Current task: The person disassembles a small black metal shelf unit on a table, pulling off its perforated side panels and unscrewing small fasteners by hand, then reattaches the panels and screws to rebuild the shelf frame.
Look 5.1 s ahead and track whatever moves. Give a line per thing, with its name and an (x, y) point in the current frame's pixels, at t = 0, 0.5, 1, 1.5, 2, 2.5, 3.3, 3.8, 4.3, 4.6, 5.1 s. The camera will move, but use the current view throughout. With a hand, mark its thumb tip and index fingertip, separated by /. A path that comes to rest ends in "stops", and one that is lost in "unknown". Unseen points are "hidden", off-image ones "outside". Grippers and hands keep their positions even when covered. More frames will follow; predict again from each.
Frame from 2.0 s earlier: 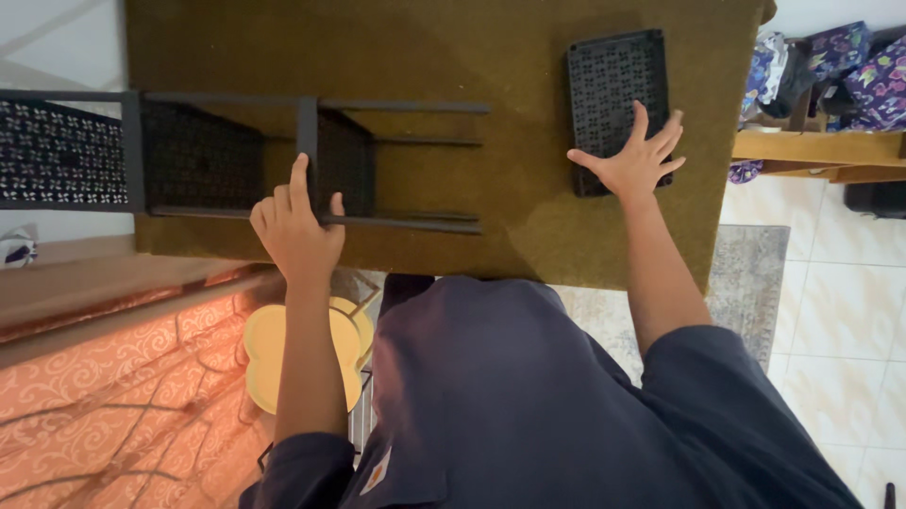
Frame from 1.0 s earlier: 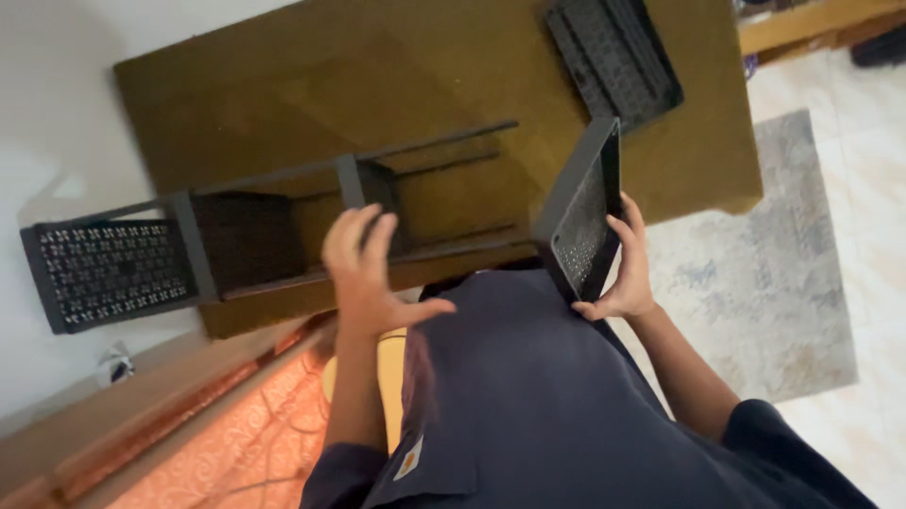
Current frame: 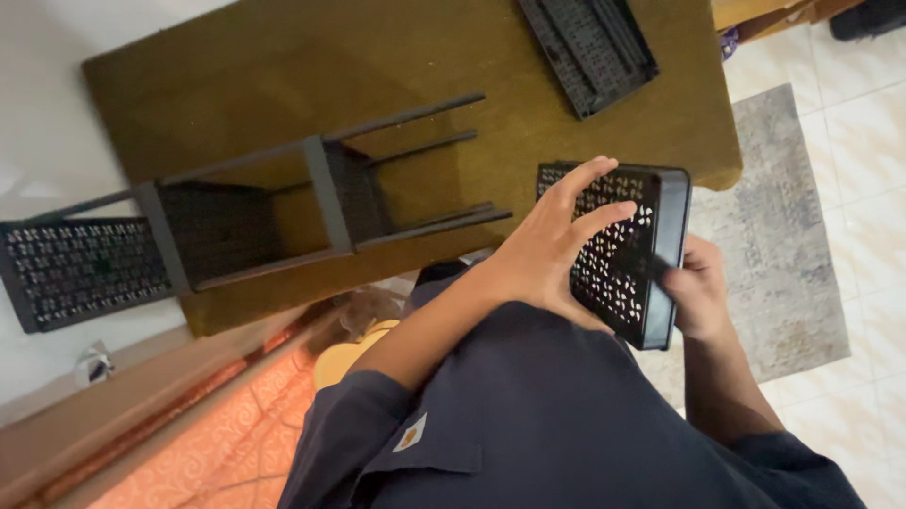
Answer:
black tiered shelf frame: (269, 215) (306, 235) (305, 236) (300, 238) (302, 241) (300, 237) (302, 241) (300, 236) (294, 235) stops
black perforated tray panel: (616, 254) (564, 175) (538, 175) stops
left hand: (610, 328)/(628, 204) (539, 241)/(532, 226) (542, 242)/(536, 228) (539, 243)/(537, 228) (542, 244)/(539, 232) (517, 247)/(508, 233) (537, 254)/(515, 237) (509, 144)/(514, 118) (503, 144)/(509, 113) (502, 141)/(505, 115) (483, 135)/(486, 134)
right hand: (681, 271)/(642, 249) (573, 167)/(557, 178) (545, 167)/(534, 179) (550, 161)/(536, 174) (552, 160)/(534, 168) (547, 161)/(528, 171) (545, 166)/(538, 160) (545, 151)/(530, 131) (540, 150)/(522, 139) stops

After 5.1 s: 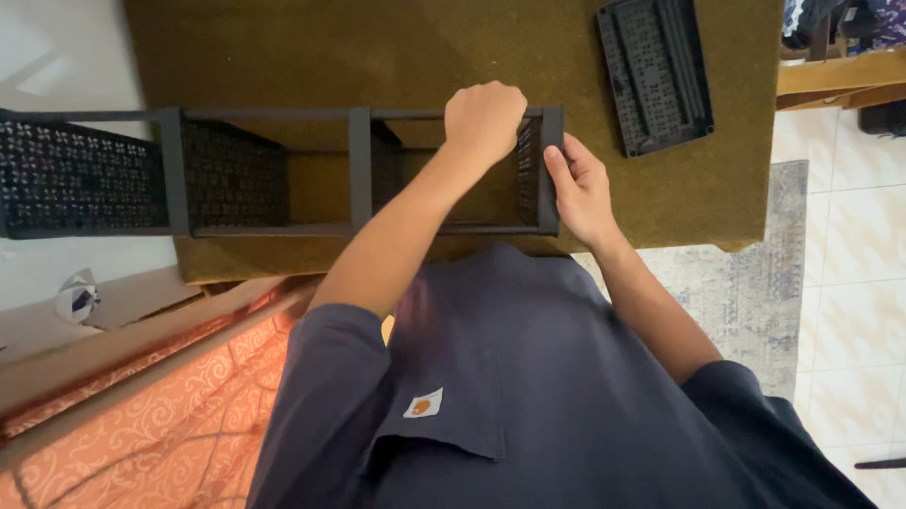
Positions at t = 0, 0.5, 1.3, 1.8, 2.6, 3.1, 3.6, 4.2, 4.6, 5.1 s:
black tiered shelf frame: (293, 173) (300, 179) (310, 176) (317, 172) (303, 143) (332, 126) (327, 163) (332, 183) (342, 173) (333, 170)
black perforated tray panel: (542, 170) (549, 170) (563, 170) (566, 161) (569, 138) (565, 145) (588, 162) (590, 194) (580, 188) (579, 186)
left hand: (499, 123)/(501, 123) (516, 189)/(520, 152) (507, 229)/(507, 233) (512, 251)/(493, 245) (407, 234)/(398, 219) (406, 229)/(389, 220) (415, 221)/(374, 203) (424, 142)/(414, 119) (500, 132)/(481, 97) (554, 140)/(571, 118)
right hand: (550, 149)/(535, 136) (580, 135)/(548, 129) (610, 127)/(559, 126) (651, 164)/(590, 146) (554, 224)/(558, 218) (561, 193)/(558, 197) (621, 213)/(600, 182) (613, 158)/(600, 143) (609, 157)/(603, 135) (600, 157)/(604, 128)

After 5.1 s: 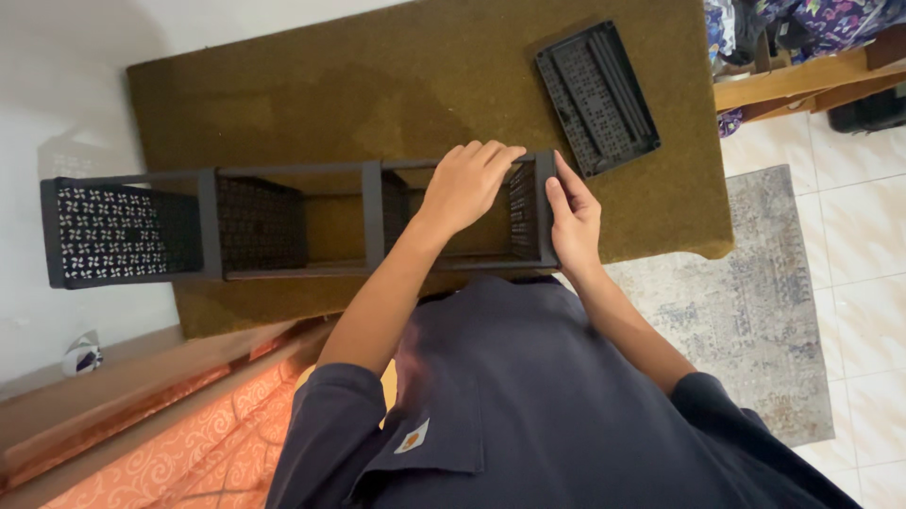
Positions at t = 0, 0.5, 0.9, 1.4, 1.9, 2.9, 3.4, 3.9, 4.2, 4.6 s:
black tiered shelf frame: (304, 219) (303, 226) (314, 222) (318, 220) (321, 214) (320, 212) (304, 228) (288, 231) (274, 216) (223, 192)
black perforated tray panel: (535, 209) (534, 210) (543, 211) (547, 206) (552, 208) (554, 206) (538, 224) (518, 264) (476, 280) (419, 266)
left hand: (506, 171)/(518, 151) (503, 161)/(501, 166) (512, 178)/(515, 177) (516, 289)/(510, 255) (496, 259)/(497, 263) (522, 265)/(523, 265) (488, 294)/(451, 253) (380, 262)/(341, 251) (336, 250)/(301, 245) (283, 230)/(245, 220)
right hand: (552, 181)/(553, 155) (550, 182)/(554, 155) (551, 187)/(559, 155) (567, 183)/(563, 154) (573, 185)/(564, 161) (576, 184)/(566, 163) (583, 154)/(582, 130) (528, 211)/(528, 196) (480, 233)/(487, 217) (425, 224)/(431, 209)

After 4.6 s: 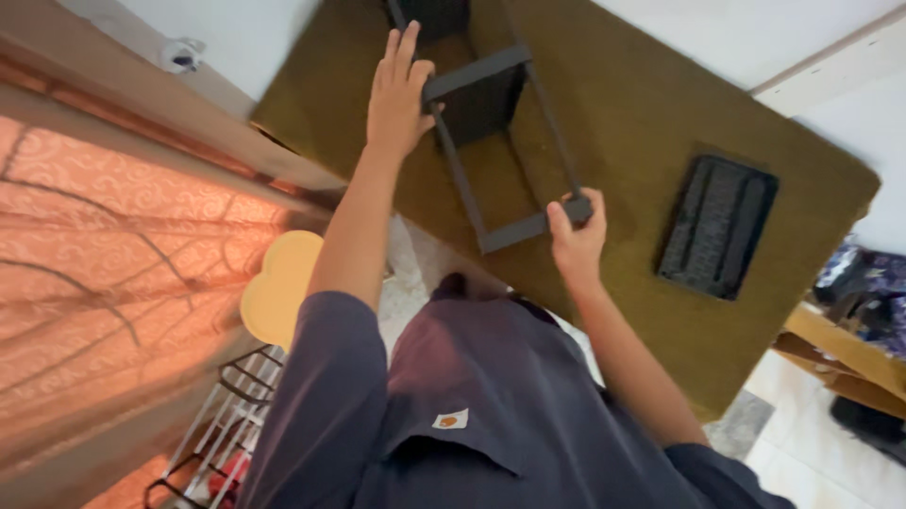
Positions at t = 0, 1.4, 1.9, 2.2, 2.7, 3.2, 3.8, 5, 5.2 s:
black tiered shelf frame: (453, 35) (435, 11) (503, 82) (503, 82) (503, 82) (503, 82) (521, 39) outside outside
black perforated tray panel: (532, 229) (507, 189) (589, 257) (589, 257) (589, 257) (589, 257) (570, 183) (553, 165) (554, 166)
thin black rod: hidden hidden hidden hidden hidden hidden (750, 216) (616, 186) (623, 188)
left hand: (435, 108)/(425, 72) (476, 195)/(473, 163) (905, 456)/outside outside outside outside (565, 200)/(554, 166) (581, 164)/(596, 123) (582, 164)/(602, 119)
right hand: (552, 204)/(568, 198) (696, 242)/(723, 227) (712, 238)/(736, 221) (719, 241)/(734, 224) (731, 249)/(744, 235) (721, 249)/(735, 250) (752, 249)/(734, 246) (623, 237)/(622, 263) (639, 228)/(644, 257)

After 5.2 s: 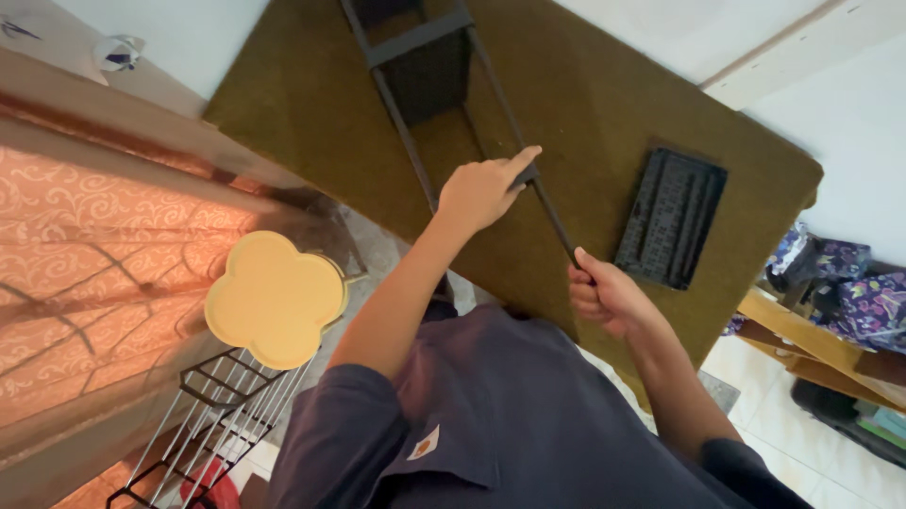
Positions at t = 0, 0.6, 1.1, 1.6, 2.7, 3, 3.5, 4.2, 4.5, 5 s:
black tiered shelf frame: (408, 25) (415, 22) (412, 12) (414, 4) (420, 84) (420, 84) (411, 27) (399, 9) (395, 8) (385, 6)
black perforated tray panel: (493, 194) (495, 202) (494, 190) (491, 181) (471, 198) (471, 198) (484, 194) (477, 179) stops
thin black rod: hidden hidden hidden hidden (647, 242) (548, 300) (491, 253) (478, 244) (473, 248) (461, 250)
left hand: (521, 189)/(538, 144) (515, 188)/(539, 144) (513, 188)/(538, 135) (512, 185)/(541, 135) (433, 225)/(420, 199) (436, 238)/(415, 201) (442, 217)/(451, 179) (440, 209)/(454, 173) (436, 211)/(452, 173) (429, 211)/(446, 174)
right hand: (581, 249)/(587, 279) (561, 247)/(562, 274) (570, 267)/(566, 260) (572, 237)/(579, 268) (640, 256)/(642, 250) (577, 321)/(575, 311) (515, 286)/(513, 281) (494, 281)/(497, 281) (488, 281)/(491, 304) (479, 283)/(480, 287)

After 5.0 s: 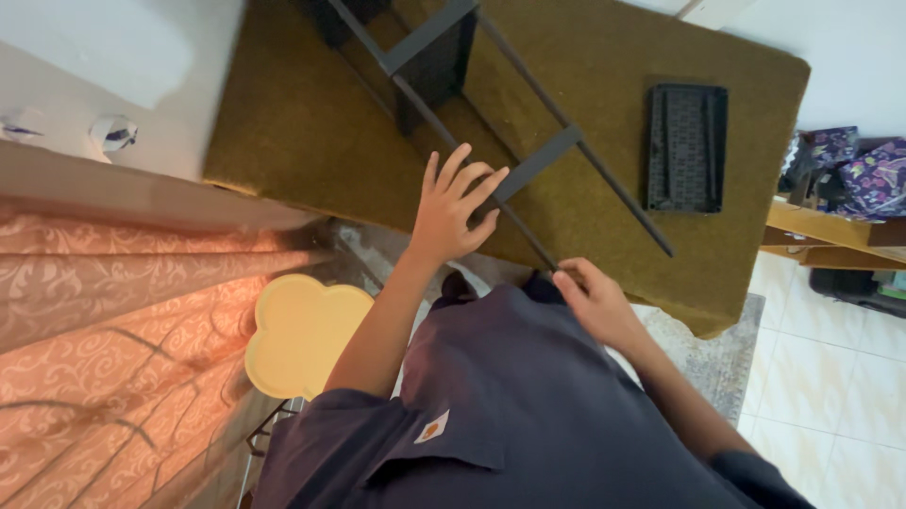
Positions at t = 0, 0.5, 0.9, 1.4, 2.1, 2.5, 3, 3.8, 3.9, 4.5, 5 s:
black tiered shelf frame: (403, 21) (406, 10) (400, 9) (418, 7) (405, 19) (398, 9) (410, 4) (382, 112) (380, 118) (391, 83) (399, 46)
black perforated tray panel: (532, 168) (544, 171) (541, 170) (551, 162) (541, 171) (535, 164) (554, 182) (520, 247) (521, 249) (540, 210) (547, 187)
thin black rod: (626, 198) (626, 198) (626, 198) (626, 198) (626, 198) (626, 198) (668, 201) (602, 238) (601, 237) (575, 266) (548, 264)
thin black rod: (532, 242) (537, 248) (541, 249) (540, 236) (531, 244) (532, 240) (575, 242) (614, 231) (614, 229) (617, 198) (586, 200)
left hand: (493, 212)/(506, 171) (502, 215)/(515, 173) (502, 217)/(512, 175) (506, 213)/(518, 172) (500, 218)/(510, 175) (434, 160)/(399, 112) (414, 126)/(399, 103) (408, 190)/(371, 166) (405, 215)/(359, 207) (543, 128)/(510, 110) (582, 180)/(557, 159)
right hand: (561, 271)/(559, 274) (566, 267)/(581, 299) (567, 288)/(568, 280) (565, 268)/(575, 296) (558, 265)/(571, 294) (546, 273)/(548, 259) (595, 275)/(586, 271) (625, 250)/(626, 233) (629, 252)/(632, 229) (638, 218)/(632, 204) (604, 214)/(601, 203)

